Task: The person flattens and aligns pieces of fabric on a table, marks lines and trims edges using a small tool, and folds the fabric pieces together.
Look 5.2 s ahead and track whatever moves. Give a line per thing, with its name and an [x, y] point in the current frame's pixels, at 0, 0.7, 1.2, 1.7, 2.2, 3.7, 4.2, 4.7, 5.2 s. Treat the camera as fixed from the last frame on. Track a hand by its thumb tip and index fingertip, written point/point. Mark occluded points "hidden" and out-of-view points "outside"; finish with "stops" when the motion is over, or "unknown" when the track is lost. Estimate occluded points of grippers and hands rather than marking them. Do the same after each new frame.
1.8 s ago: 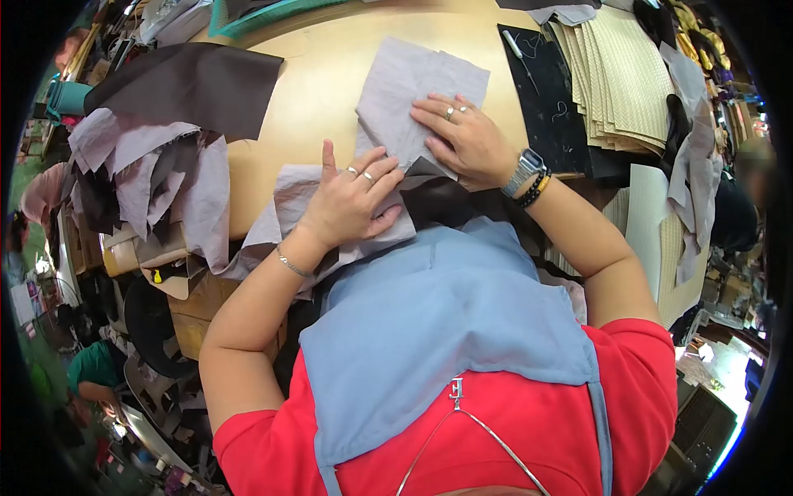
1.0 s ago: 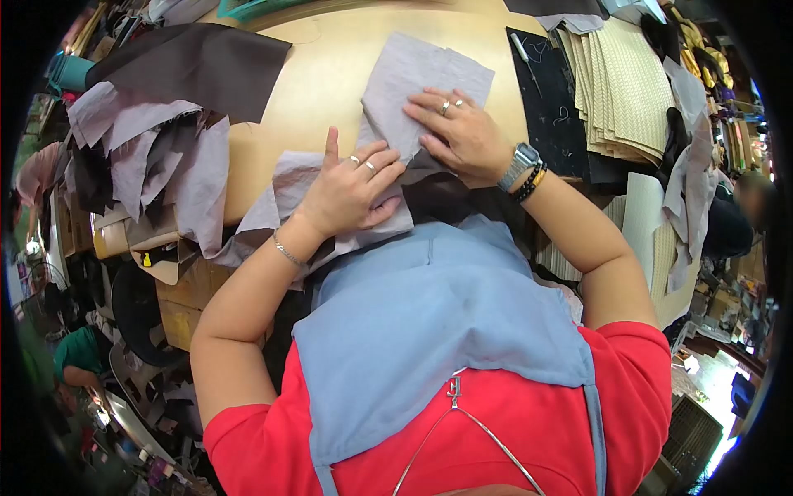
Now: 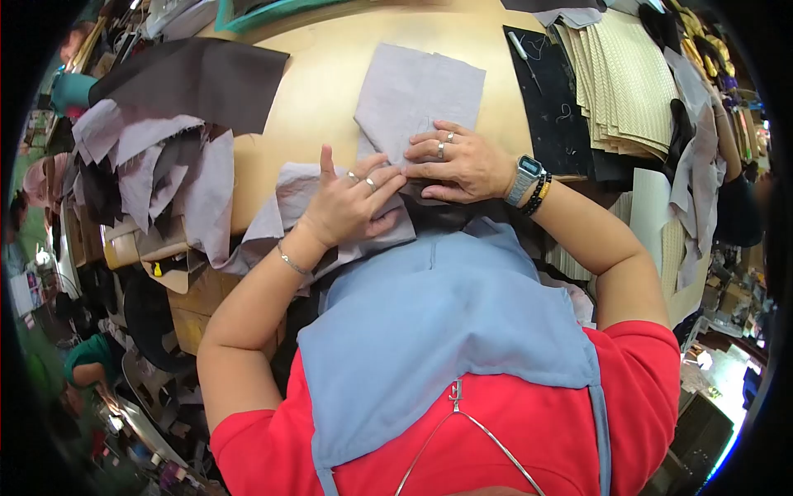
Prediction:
lavender and dark brown sewn fabric piece: [396, 167] [396, 164] [398, 165] [548, 69] [699, 157] hidden hidden hidden hidden
dark brown and lavender sewn fabric panel: [183, 104] [183, 104] [183, 104] [183, 104] [183, 104] [253, 133] [342, 103] [345, 108] [364, 116]
small pointed tool with grey handle: [520, 50] [520, 50] [520, 50] [520, 50] [520, 50] [520, 50] [520, 50] [534, 68] [479, 118]
left hand: [392, 210]/[400, 178] [395, 210]/[400, 179] [391, 202]/[392, 180] [498, 226]/[511, 182] [426, 193]/[426, 178] [442, 217]/[447, 212] [357, 147]/[329, 109] [300, 139]/[284, 124] [245, 87]/[224, 82]
right hand: [425, 193]/[409, 171] [428, 179]/[409, 154] [435, 93]/[433, 67] [558, 102]/[564, 48] [698, 158]/[709, 149] [397, 112]/[389, 91] [513, 75]/[521, 60] [519, 72]/[519, 69] [476, 123]/[474, 110]

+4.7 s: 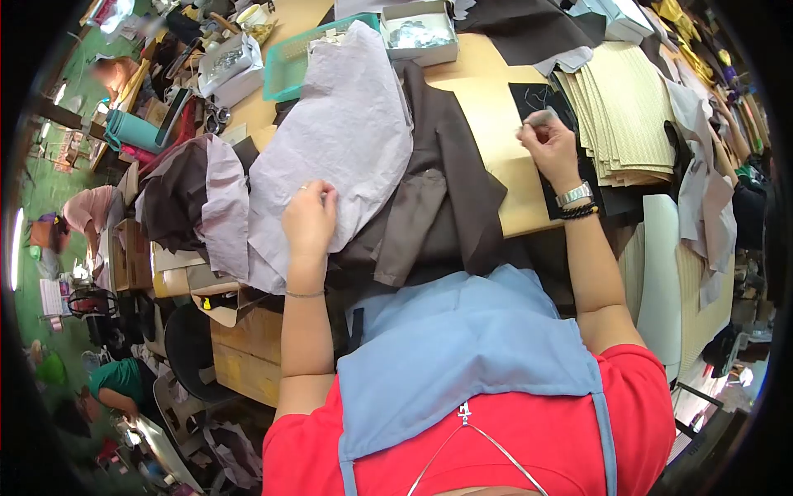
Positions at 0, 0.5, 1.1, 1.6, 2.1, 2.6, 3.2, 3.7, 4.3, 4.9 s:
dark brown and lavender sewn fabric panel: [378, 174] [392, 182] [469, 186] [413, 194] [401, 184] [437, 192] [427, 195] [402, 207] [415, 176] [414, 180]
small pointed tool with grey handle: [535, 120] [492, 174] [541, 134] [550, 144] [506, 176] [488, 129] [502, 157] [515, 153] [514, 158] [493, 164]
left hand: [342, 200]/[328, 186] [294, 154]/[276, 148] [415, 239]/[418, 195] [285, 159]/[305, 151] [419, 182]/[396, 150] [433, 233]/[415, 207] [410, 134]/[415, 146] unknown
right hand: [523, 127]/[523, 124] [490, 179]/[487, 167] [505, 139]/[529, 127] [524, 137]/[538, 136] [497, 178]/[503, 176] [468, 132]/[479, 114] [474, 144]/[474, 128] [489, 137]/[492, 128] [486, 146]/[492, 142] [457, 171]/[471, 157]

